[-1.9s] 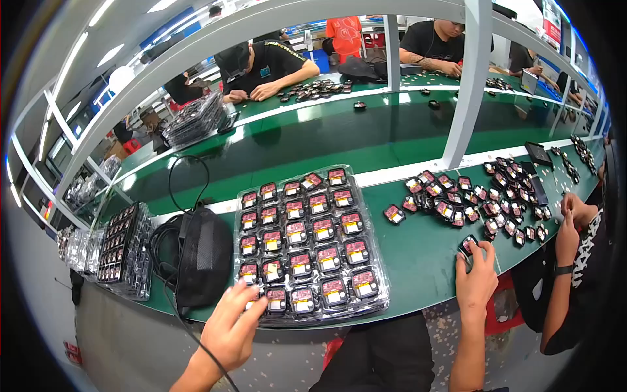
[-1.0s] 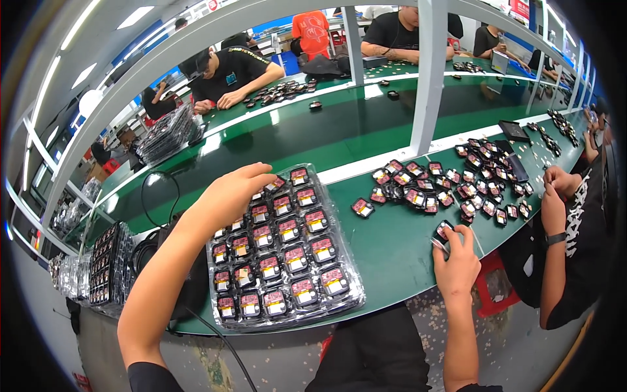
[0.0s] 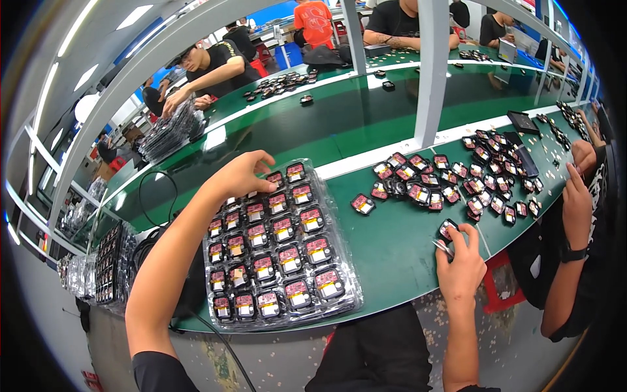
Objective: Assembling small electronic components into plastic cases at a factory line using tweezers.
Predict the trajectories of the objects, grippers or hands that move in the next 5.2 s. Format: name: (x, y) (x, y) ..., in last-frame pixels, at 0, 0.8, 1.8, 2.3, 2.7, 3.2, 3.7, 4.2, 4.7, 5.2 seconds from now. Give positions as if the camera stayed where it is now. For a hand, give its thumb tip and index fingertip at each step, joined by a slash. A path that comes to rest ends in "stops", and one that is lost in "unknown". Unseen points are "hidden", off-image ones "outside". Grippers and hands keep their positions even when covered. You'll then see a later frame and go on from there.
clear plastic compartment tray: hidden hidden (25, 165) (318, 227) (313, 256) (280, 241) (283, 241) stops
metal tweezers: (443, 249) hidden hidden (491, 314) (451, 307) (386, 316) (411, 296) (438, 271) (376, 366) (376, 350)
black case with red circuit board: (449, 229) (455, 232) (447, 235) (445, 236) (445, 236) (445, 236) (445, 236) (433, 258) (362, 350) (371, 345)
left hand: (273, 189)/(270, 165) (70, 180)/(62, 160) (44, 246)/(41, 236) (194, 301)/(203, 284) (226, 217)/(224, 198) (245, 205)/(237, 175) (270, 245)/(260, 204) (101, 317)/(91, 293) (320, 363)/(343, 348) (366, 358)/(373, 335)
right hand: (444, 249)/(452, 233) (455, 249)/(461, 234) (453, 250)/(461, 228) (478, 320)/(451, 260) (423, 307)/(428, 281) (353, 315)/(368, 280) (386, 287)/(404, 256) (423, 269)/(438, 244) (360, 367)/(359, 332) (371, 356)/(373, 318)

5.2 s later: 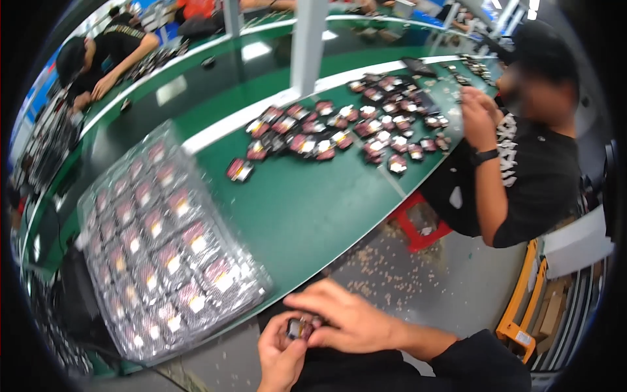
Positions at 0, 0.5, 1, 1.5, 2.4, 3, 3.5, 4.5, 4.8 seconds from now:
metal tweezers: (310, 331) (302, 314) (303, 312) (306, 314) (305, 314) (304, 313) (304, 312) (304, 315) (306, 317)
left hand: (304, 343)/(300, 314) (302, 339)/(279, 310) (304, 336)/(281, 308) (307, 336)/(284, 308) (305, 333)/(283, 308) (303, 334)/(282, 310) (303, 332)/(280, 307) (305, 335)/(280, 311) (308, 337)/(282, 314)
right hand: (308, 339)/(290, 298) (321, 317)/(311, 307) (322, 314)/(310, 306) (321, 315)/(311, 307) (317, 313)/(313, 308) (316, 314)/(311, 309) (317, 313)/(313, 308) (318, 316)/(311, 309) (321, 317)/(313, 312)

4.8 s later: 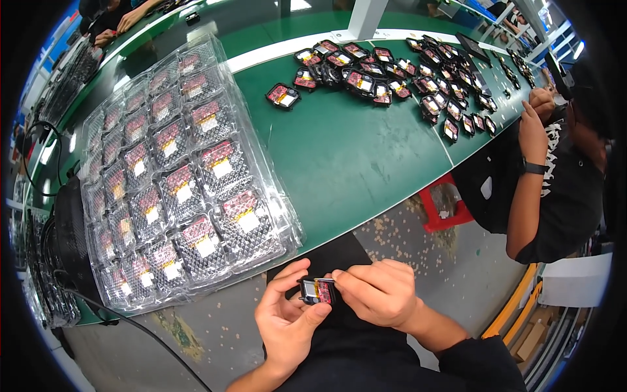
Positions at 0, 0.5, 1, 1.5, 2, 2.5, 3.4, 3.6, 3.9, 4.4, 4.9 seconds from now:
metal tweezers: (328, 279) (329, 280) (326, 277) (360, 355) (312, 326) (264, 288) (432, 140) (416, 163) (405, 213) (364, 320) (384, 319)
black case with red circuit board: (316, 291) (318, 291) (315, 288) (325, 335) (258, 230) (239, 224) (225, 211) stops
black case with red circuit board: (451, 129) (451, 129) (451, 129) (451, 129) (451, 129) (451, 129) (449, 132) (425, 143) (399, 159) (337, 293) (341, 298)
left hand: (328, 304)/(302, 271) (328, 305)/(304, 271) (327, 302)/(300, 269) (346, 355)/(311, 300) (213, 260)/(185, 221) (212, 244)/(182, 216) (188, 253)/(134, 197) (257, 345)/(246, 314) (367, 334)/(361, 316) (336, 322)/(305, 247) (318, 328)/(299, 268)
right hand: (345, 282)/(339, 275) (346, 280)/(343, 273) (341, 282)/(338, 275) (340, 326)/(336, 328) (296, 235)/(279, 223) (287, 254)/(260, 232) (447, 160)/(450, 133) (414, 170)/(420, 147) (387, 183)/(395, 167) (334, 313)/(343, 286) (345, 320)/(354, 289)

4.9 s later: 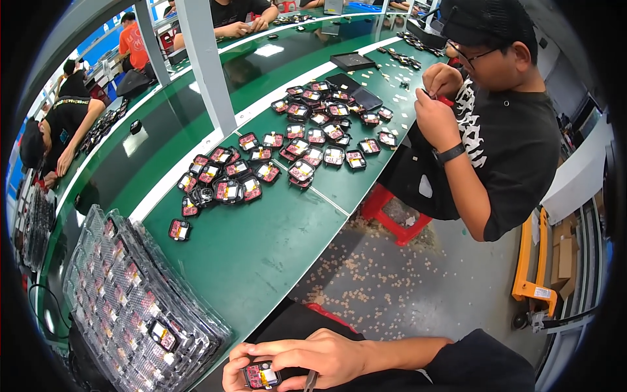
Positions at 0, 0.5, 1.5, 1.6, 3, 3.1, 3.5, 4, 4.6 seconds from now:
metal tweezers: (311, 380) (278, 346) hidden hidden (274, 362) stops
left hand: outside/(243, 354) outside/(236, 355) (243, 378)/(249, 355) (245, 373)/(256, 353) outside/(244, 358) outside/(243, 359) (279, 387)/(248, 360) (279, 381)/(251, 356) (276, 382)/(250, 358)
right hand: (278, 386)/(269, 366) (279, 375)/(273, 335) (274, 375)/(265, 364) (275, 373)/(260, 361) (288, 359)/(279, 355) stops

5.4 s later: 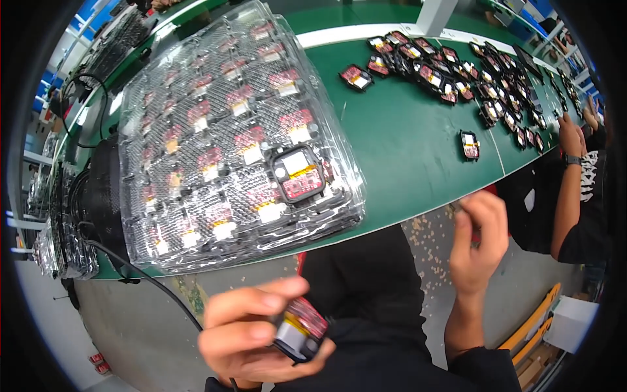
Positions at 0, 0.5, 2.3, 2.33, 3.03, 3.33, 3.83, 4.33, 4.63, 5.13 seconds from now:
metal tweezers: (436, 204) (464, 167) (435, 178) (433, 178) (405, 304) (398, 305) (391, 260) (387, 262) stops
black case with red circuit board: (301, 330) (255, 185) (243, 205) (243, 204) (256, 197) stops
black case with red circuit board: (469, 145) (465, 147) (438, 161) (436, 161) (376, 283) (371, 287) (382, 267) (378, 273) stops
left hand: (338, 326)/(270, 314) (263, 223)/(256, 209) (253, 230)/(250, 207) (252, 228)/(250, 207) (372, 299)/(349, 239) (366, 311)/(350, 251) (386, 294)/(362, 239) (384, 300)/(365, 247) (383, 297)/(361, 245) (383, 293)/(365, 248)
right hand: (461, 212)/(465, 201) (458, 165)/(470, 150) (432, 181)/(443, 168) (430, 183)/(440, 170) (378, 305)/(392, 279) (369, 313)/(386, 288) (402, 270)/(407, 256) (399, 269)/(406, 258) (395, 266)/(403, 256) (393, 267)/(398, 257)

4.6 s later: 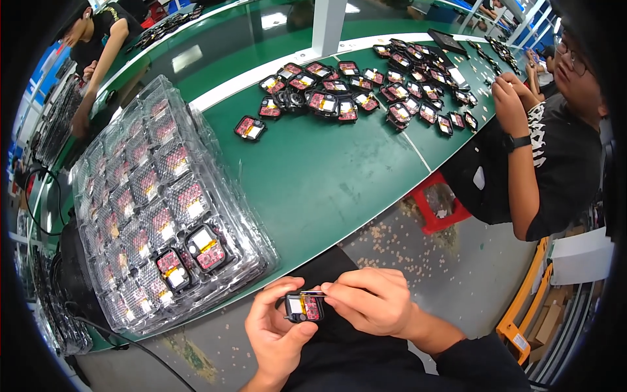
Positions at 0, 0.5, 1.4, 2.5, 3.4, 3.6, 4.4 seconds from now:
metal tweezers: (313, 293) (315, 293) (328, 293) (375, 184) (360, 271) (355, 294) (317, 292)
black case with red circuit board: (304, 306) (305, 305) (154, 288) (155, 280) (150, 283) stops
black case with red circuit board: hidden hidden (374, 153) (374, 161) (341, 238) (314, 282) (307, 304)
left hand: (319, 327)/(288, 285) (317, 324)/(293, 286) (176, 293)/(139, 283) (167, 300)/(155, 297) (287, 338)/(279, 320) (324, 302)/(298, 292) (322, 330)/(287, 283)
right hand: (328, 296)/(328, 288) (328, 296)/(326, 288) (327, 298)/(330, 285) (369, 188)/(378, 166) (337, 261)/(351, 217) (316, 311)/(325, 278) (335, 290)/(333, 283)

